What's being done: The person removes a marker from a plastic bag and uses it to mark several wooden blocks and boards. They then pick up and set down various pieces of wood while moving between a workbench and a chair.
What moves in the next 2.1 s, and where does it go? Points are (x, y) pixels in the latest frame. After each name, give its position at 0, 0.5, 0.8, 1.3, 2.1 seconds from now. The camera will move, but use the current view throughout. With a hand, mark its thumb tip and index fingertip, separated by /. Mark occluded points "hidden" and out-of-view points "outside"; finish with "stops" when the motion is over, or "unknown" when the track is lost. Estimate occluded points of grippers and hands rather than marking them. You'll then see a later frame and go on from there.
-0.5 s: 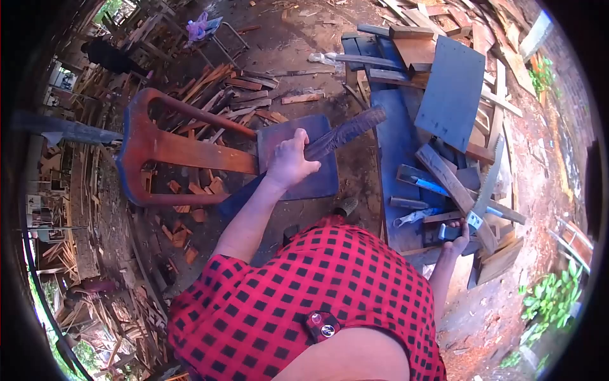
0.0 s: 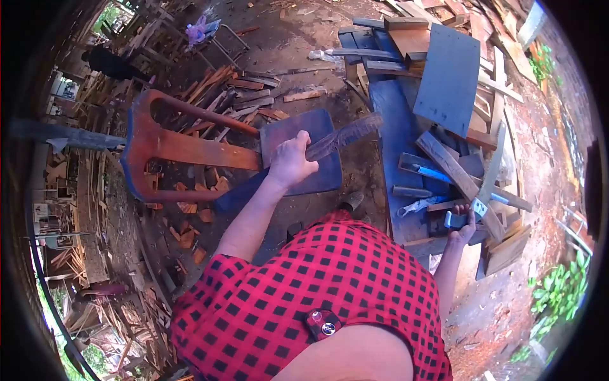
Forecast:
long dark wooden plank: (304, 158) (291, 169) (270, 176) (244, 174) (228, 160)
left hand: (313, 162)/(306, 143) (300, 179)/(289, 164) (277, 186)/(265, 175) (252, 191)/(238, 181) (235, 182)/(218, 168)

